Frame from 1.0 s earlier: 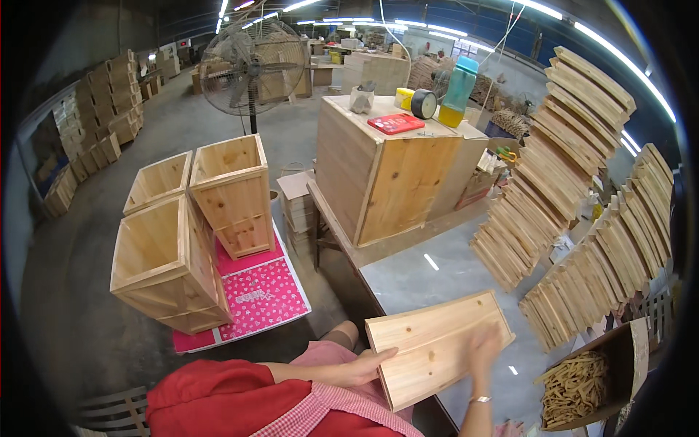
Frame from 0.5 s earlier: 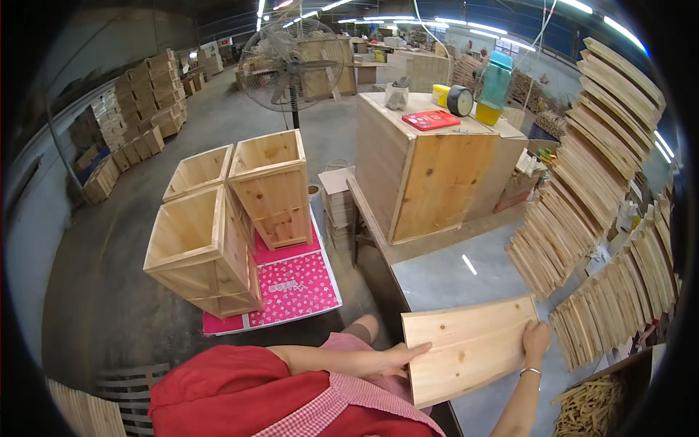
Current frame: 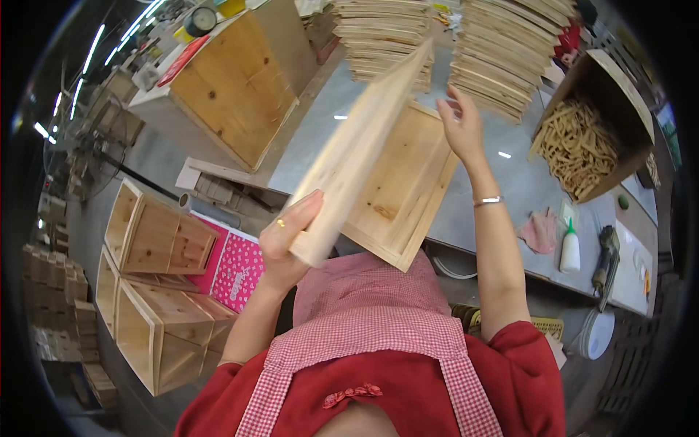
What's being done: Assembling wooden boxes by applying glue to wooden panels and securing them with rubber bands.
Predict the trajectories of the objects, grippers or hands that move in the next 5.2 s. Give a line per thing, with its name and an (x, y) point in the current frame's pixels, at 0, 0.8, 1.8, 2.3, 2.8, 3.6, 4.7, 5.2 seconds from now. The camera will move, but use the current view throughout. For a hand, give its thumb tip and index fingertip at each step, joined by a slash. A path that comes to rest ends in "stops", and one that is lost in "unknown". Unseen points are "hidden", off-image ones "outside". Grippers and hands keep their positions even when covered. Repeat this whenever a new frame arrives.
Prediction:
framed wooden panel with small knots: (358, 153) (400, 175) (385, 159) (440, 209) stops
left hand: (319, 224)/(316, 204) (366, 256)/(388, 226) (341, 218)/(352, 217) (330, 209)/(341, 214) (333, 208)/(335, 208) (341, 219)/(340, 213) unknown
right hand: (439, 105)/(448, 94) (476, 201)/(480, 193) (474, 146)/(481, 138) (440, 125)/(451, 121) (440, 132)/(449, 129) (442, 128)/(448, 119) (449, 138)/(457, 126) (442, 139)/(451, 128)

